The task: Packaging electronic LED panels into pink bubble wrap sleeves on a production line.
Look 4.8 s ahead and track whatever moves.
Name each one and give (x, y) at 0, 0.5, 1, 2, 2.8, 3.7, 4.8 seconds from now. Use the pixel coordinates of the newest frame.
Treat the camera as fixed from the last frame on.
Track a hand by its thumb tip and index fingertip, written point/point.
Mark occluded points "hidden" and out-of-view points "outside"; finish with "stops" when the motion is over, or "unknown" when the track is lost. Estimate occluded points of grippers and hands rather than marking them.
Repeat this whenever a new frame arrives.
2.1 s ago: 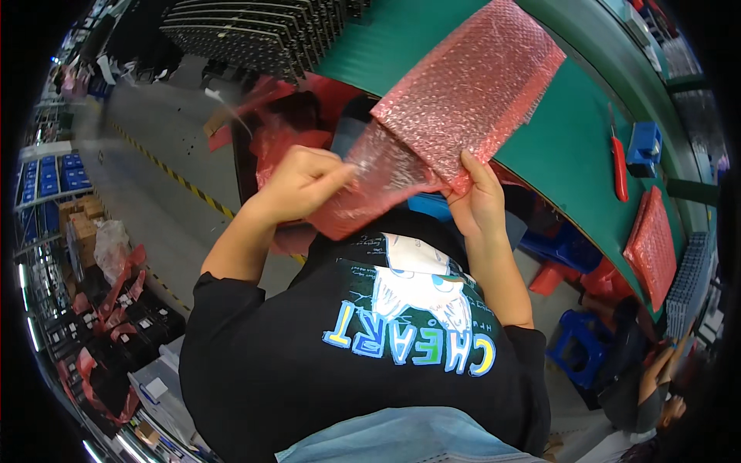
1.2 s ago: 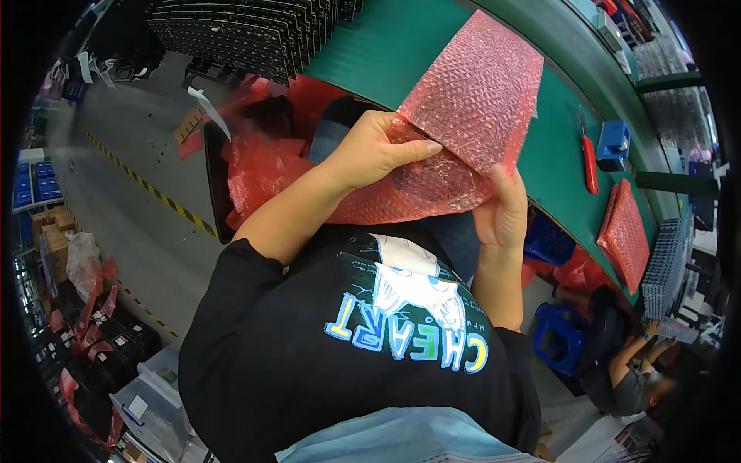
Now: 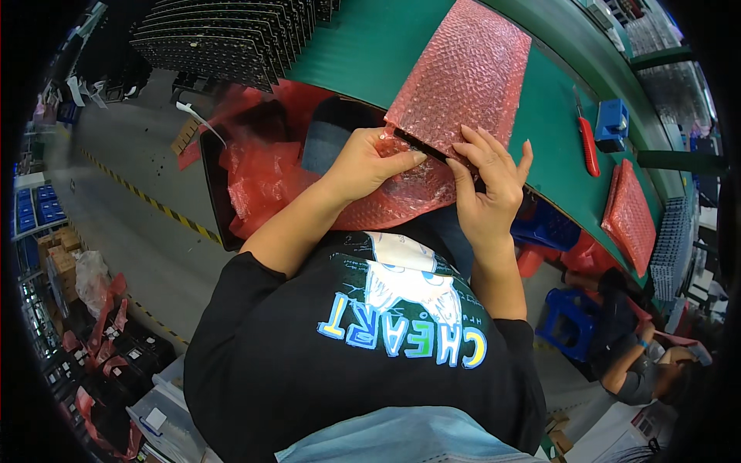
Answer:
pink bubble wrap bundle with trailing strip: (461, 87) (457, 86) (446, 74) (446, 61) (446, 61) (446, 61) (460, 101)
black LED circuit panel: hidden hidden hidden (162, 69) (471, 66) (461, 87) (457, 92)
left hand: (417, 158)/(417, 154) (411, 158)/(412, 152) (412, 156)/(409, 167) (240, 96)/(260, 84) (412, 129)/(408, 125) (392, 156)/(399, 117) (368, 139)/(371, 136)
right hand: (455, 162)/(455, 148) (445, 164)/(447, 151) (410, 127)/(409, 113) (235, 84)/(230, 78) (475, 157)/(472, 136) (457, 164)/(451, 153) (482, 153)/(484, 159)

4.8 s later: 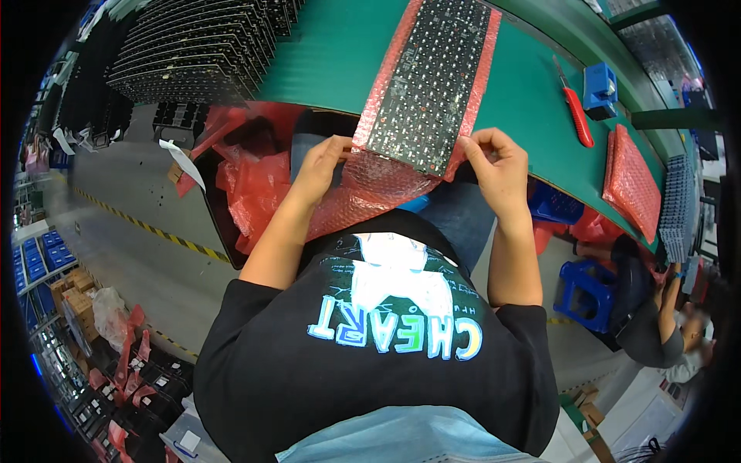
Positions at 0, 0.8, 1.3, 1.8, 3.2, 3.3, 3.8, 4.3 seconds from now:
pink bubble wrap bundle with trailing strip: (428, 95) (436, 70) (527, 48) (626, 47) (598, 21) (594, 22) (458, 30) (458, 38)
black LED circuit panel: (431, 83) (441, 74) (535, 45) (628, 31) (599, 4) (588, 6) hidden hidden
left hand: (349, 145)/(353, 141) (388, 155)/(393, 150) (375, 163)/(385, 156) (305, 151)/(304, 132) (325, 149)/(328, 152) (332, 160)/(337, 161) (329, 165)/(348, 156) (338, 217)/(361, 194)
right hand: (465, 142)/(469, 148) outside unknown

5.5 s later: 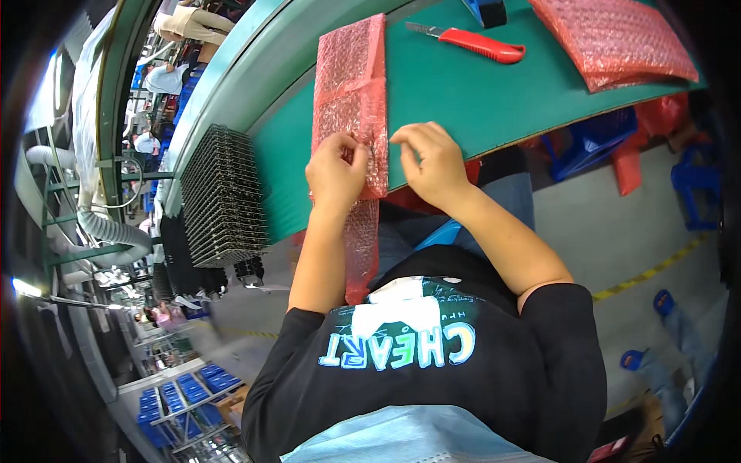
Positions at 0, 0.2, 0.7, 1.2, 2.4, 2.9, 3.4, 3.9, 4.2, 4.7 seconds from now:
pink bubble wrap bundle with trailing strip: (351, 104) (350, 102) (352, 96) (353, 90) (339, 130) (351, 109) (353, 99) (358, 94) (363, 94) (354, 96)
black LED circuit panel: hidden (363, 107) (363, 98) (364, 91) hidden (375, 104) (363, 117) (366, 109) (365, 105) (403, 159)
left hand: (363, 155)/(349, 144) (347, 151)/(341, 147) (360, 145)/(347, 138) (365, 143)/(347, 133) (373, 252)/(363, 261) (373, 261)/(365, 254) (361, 140)/(376, 145) (371, 113)/(390, 122) (370, 109)/(383, 116) (370, 109)/(386, 127)
right hand: (404, 154)/(395, 143) (388, 170)/(382, 156) (377, 200)/(374, 189) (382, 219)/(379, 213) (401, 202)/(373, 168) (433, 181)/(418, 144) (426, 186)/(408, 145) (419, 187)/(382, 139) (424, 190)/(407, 142) (420, 186)/(382, 146)

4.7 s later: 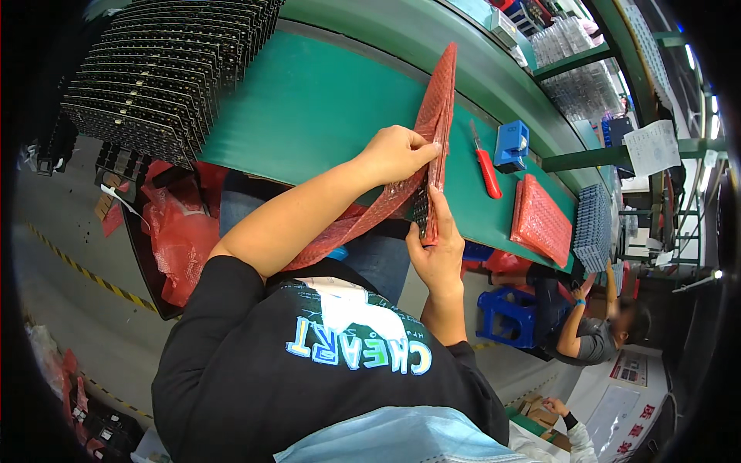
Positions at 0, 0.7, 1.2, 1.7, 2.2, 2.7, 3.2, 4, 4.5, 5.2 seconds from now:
pink bubble wrap bundle with trailing strip: (438, 137) (439, 135) (441, 139) (443, 138) (446, 141) (450, 143) (443, 141) (443, 141) (435, 136) (379, 118)
black LED circuit panel: (423, 203) (430, 155) (431, 154) (434, 153) (434, 156) (436, 162) (432, 161) (431, 166) hidden hidden
left hand: (432, 152)/(418, 168) (437, 139)/(423, 137) (435, 142)/(427, 144) (439, 148)/(429, 141) (435, 150)/(430, 147) (434, 153)/(430, 142) (436, 151)/(428, 142) (435, 151)/(428, 143) (436, 161)/(415, 122) (285, 238)/(286, 236)
right hand: (415, 227)/(437, 191) (414, 230)/(437, 191) (416, 229)/(441, 192) (417, 228)/(445, 191) (417, 228)/(453, 193) (419, 228)/(455, 195) (415, 228)/(452, 194) (417, 228)/(452, 195) (406, 228)/(447, 193) (332, 165)/(354, 130)

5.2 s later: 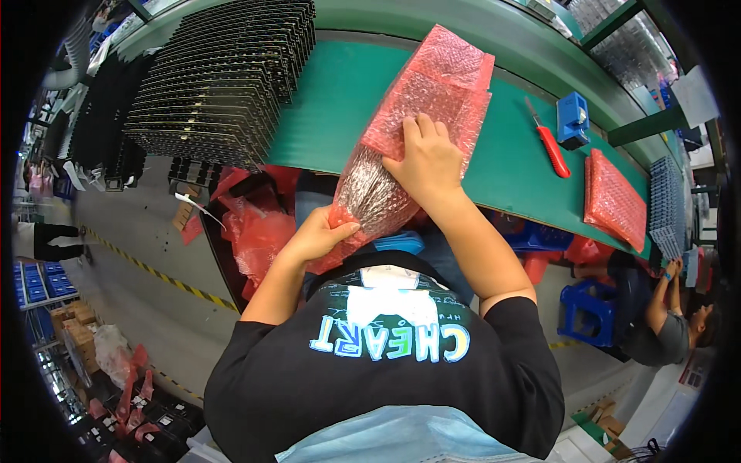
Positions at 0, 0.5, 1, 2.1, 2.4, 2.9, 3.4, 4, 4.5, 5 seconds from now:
pink bubble wrap bundle with trailing strip: (434, 106) (423, 104) (419, 117) (423, 112) (423, 112) (423, 112) (425, 117) (419, 117) (416, 113) (409, 107)
black LED circuit panel: hidden hidden hidden (177, 156) (156, 192) (260, 109) (527, 145) (514, 144) (506, 137) (426, 105)
left hand: (357, 230)/(358, 229) (327, 236)/(333, 229) (324, 257)/(325, 255) (240, 173)/(241, 165) (227, 190)/(223, 180) (312, 224)/(313, 198) (364, 170)/(368, 152) (374, 190)/(376, 160) (378, 203)/(375, 162) (373, 187)/(355, 147)
right hand: (395, 157)/(409, 120) (384, 168)/(398, 132) (332, 185)/(322, 157) (230, 171)/(222, 160) (235, 188)/(226, 183) (387, 234)/(368, 184) (510, 196)/(517, 173) (517, 188)/(515, 165) (512, 175)/(510, 155) (432, 126)/(436, 111)

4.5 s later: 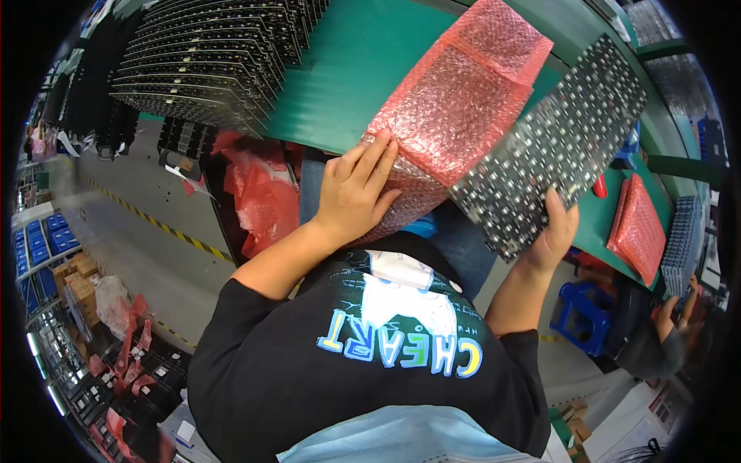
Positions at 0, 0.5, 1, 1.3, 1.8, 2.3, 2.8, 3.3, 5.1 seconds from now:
pink bubble wrap bundle with trailing strip: (460, 102) (461, 105) (461, 105) (461, 105) (461, 105) (459, 110) (466, 107) (475, 88) (715, 158)
black LED circuit panel: (556, 148) (470, 88) (479, 95) (452, 76) (471, 86) (469, 90) (472, 91) (472, 85) (696, 108)
left hand: (395, 190)/(398, 146) (392, 178)/(376, 128) (381, 146)/(391, 120) (377, 140)/(396, 123) (414, 147)/(431, 148) (379, 151)/(375, 129) (387, 157)/(384, 123) (424, 168)/(430, 133) (338, 170)/(323, 145)
right hand: (553, 194)/(556, 169) (475, 116)/(481, 97) (497, 139)/(523, 108) (518, 97)/(538, 86) (507, 98)/(510, 86) (502, 105)/(511, 97) (499, 106)/(517, 95) (514, 21)/(528, 24) unknown

